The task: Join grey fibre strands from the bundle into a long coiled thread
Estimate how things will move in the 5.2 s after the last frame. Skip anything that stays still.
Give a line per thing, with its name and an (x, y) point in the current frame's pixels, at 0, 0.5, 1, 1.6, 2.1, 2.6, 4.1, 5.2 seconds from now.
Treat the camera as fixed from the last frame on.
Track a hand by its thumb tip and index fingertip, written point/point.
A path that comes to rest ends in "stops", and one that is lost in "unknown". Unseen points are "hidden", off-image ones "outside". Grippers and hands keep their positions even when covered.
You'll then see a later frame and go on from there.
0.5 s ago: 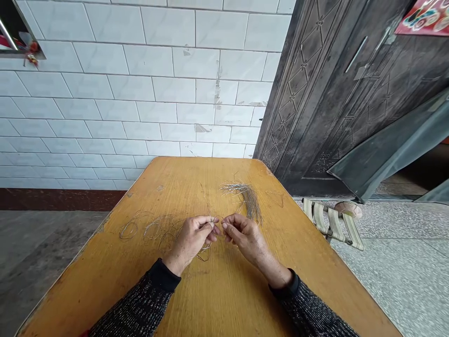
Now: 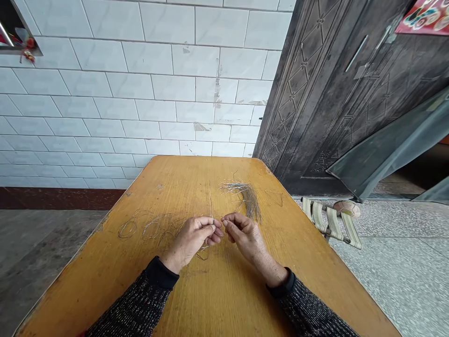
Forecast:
grey fibre thread length being joined: (217, 221) (219, 220) (219, 220) (219, 221) (218, 221) (218, 219) (223, 229) (225, 221)
left hand: (218, 228)/(222, 231) (217, 229)/(222, 225) (217, 228)/(219, 226) (217, 229)/(218, 227) (213, 223)/(216, 219) (213, 220)/(214, 217) (223, 232)/(221, 235) (220, 228)/(224, 226)
right hand: (223, 221)/(224, 228) (224, 220)/(224, 226) (229, 217)/(229, 226) (230, 218)/(228, 224) (228, 220)/(226, 224) (229, 219)/(227, 224) (227, 224)/(224, 215) (229, 219)/(229, 215)

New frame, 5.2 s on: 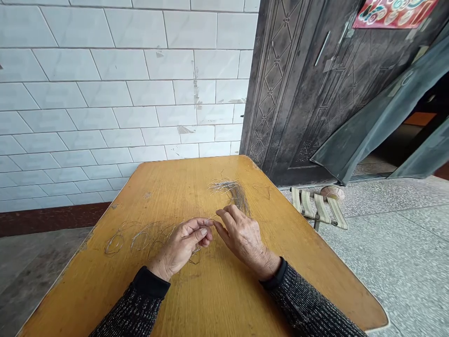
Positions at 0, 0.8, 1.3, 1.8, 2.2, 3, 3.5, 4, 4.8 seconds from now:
grey fibre thread length being joined: (213, 223) (213, 228) (213, 227) (212, 228) (212, 227) (212, 232) (214, 229) (213, 225) (208, 224)
left hand: (208, 230)/(212, 228) (211, 234)/(214, 235) (209, 233)/(212, 235) (208, 233)/(209, 237) (207, 231)/(207, 235) (211, 237)/(211, 243) (211, 232)/(212, 235) (211, 230)/(210, 232) (205, 224)/(206, 226)
right hand: (217, 220)/(217, 216) (215, 218)/(214, 225) (217, 220)/(215, 227) (217, 219)/(214, 229) (221, 214)/(217, 221) (215, 222)/(214, 231) (215, 224)/(217, 217) (218, 220)/(217, 220) (212, 223)/(214, 229)

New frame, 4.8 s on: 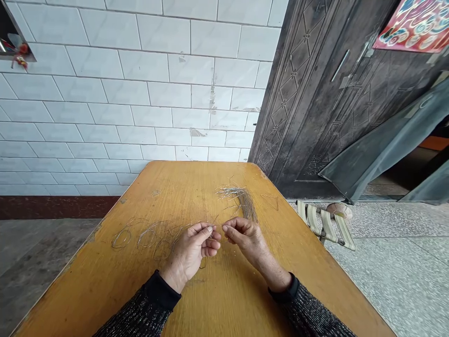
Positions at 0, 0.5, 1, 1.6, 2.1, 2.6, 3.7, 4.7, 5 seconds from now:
grey fibre thread length being joined: (218, 227) (219, 230) (222, 233) (223, 233) (226, 228) (227, 230) (221, 222) (224, 234) (223, 234)
left hand: (215, 227)/(215, 230) (216, 232)/(216, 233) (223, 237)/(219, 240) (223, 237)/(218, 240) (222, 233)/(216, 236) (222, 235)/(217, 238) (213, 225)/(216, 227) (223, 238)/(222, 245) (222, 238)/(221, 245)
right hand: (222, 227)/(224, 233) (224, 231)/(224, 238) (223, 228)/(224, 229) (226, 225)/(228, 225) (236, 218)/(237, 216) (240, 217)/(241, 216) (231, 218)/(232, 231) (226, 223)/(227, 237) (227, 222)/(225, 238)

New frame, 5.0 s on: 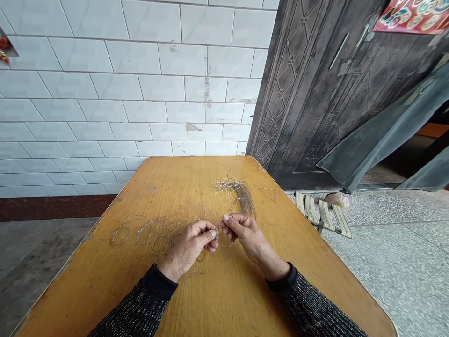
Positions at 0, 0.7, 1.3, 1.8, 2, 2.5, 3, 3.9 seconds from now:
grey fibre thread length being joined: (220, 227) (215, 224) (212, 230) (213, 231) (218, 228) (221, 227) (212, 229) (205, 224)
coil of grey fibre thread: (197, 254) (197, 254) (197, 254) (197, 254) (197, 254) (173, 244) (154, 233) hidden
left hand: (219, 231)/(218, 239) (211, 221)/(209, 226) (182, 203)/(181, 203) (185, 206)/(185, 205) (202, 220)/(204, 219) (202, 249)/(205, 248) (173, 241)/(182, 242) (174, 221)/(181, 225)
right hand: (223, 216)/(222, 232) (221, 219)/(224, 227) (219, 229)/(218, 237) (225, 230)/(221, 236) (227, 228)/(223, 231) (229, 225)/(224, 228) (217, 228)/(216, 232) (208, 224)/(206, 228)

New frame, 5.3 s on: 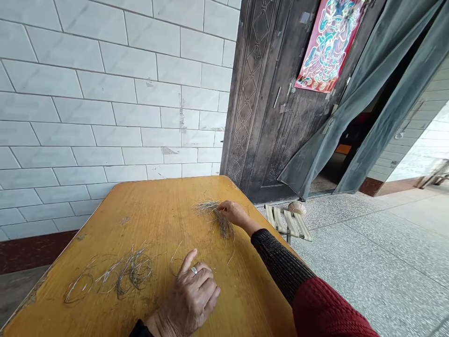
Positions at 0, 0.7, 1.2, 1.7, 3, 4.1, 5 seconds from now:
grey fibre thread length being joined: (178, 259) (178, 259) (178, 259) hidden (188, 243) (193, 249) (197, 254)
single grey fibre strand: (226, 223) (228, 220) (240, 233) (201, 222) (204, 240) (202, 234) (202, 242)
left hand: (214, 285)/(214, 297) (210, 279)/(211, 289) (206, 275)/(208, 285) (206, 265)/(206, 248) (191, 244)/(192, 239) (194, 254)/(203, 245) (200, 255)/(204, 259)
right hand: (222, 212)/(217, 211) (231, 212)/(225, 212) (249, 216)/(243, 221) (206, 230)/(197, 230) (205, 237)/(201, 229) (205, 252)/(196, 247) (201, 244)/(200, 245)

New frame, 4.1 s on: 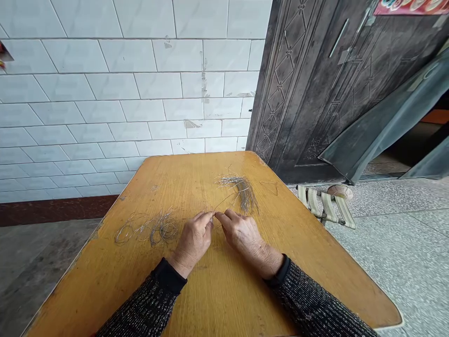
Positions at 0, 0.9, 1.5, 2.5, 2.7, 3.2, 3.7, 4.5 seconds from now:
single grey fibre strand: (222, 204) (222, 212) (221, 208) (221, 218) (221, 219) (220, 216) (219, 215) (218, 213)
left hand: (213, 221)/(222, 215) (219, 223)/(223, 227) (216, 225)/(220, 234) (219, 227)/(217, 223) (219, 227)/(218, 223) (213, 219)/(216, 221) (214, 220)/(214, 220) (212, 218)/(210, 216)
right hand: (224, 221)/(216, 216) (220, 213)/(219, 214) (220, 217)/(218, 227) (223, 214)/(225, 219) (224, 214)/(227, 219) (223, 214)/(222, 220) (222, 215)/(222, 221) (225, 213)/(219, 215)

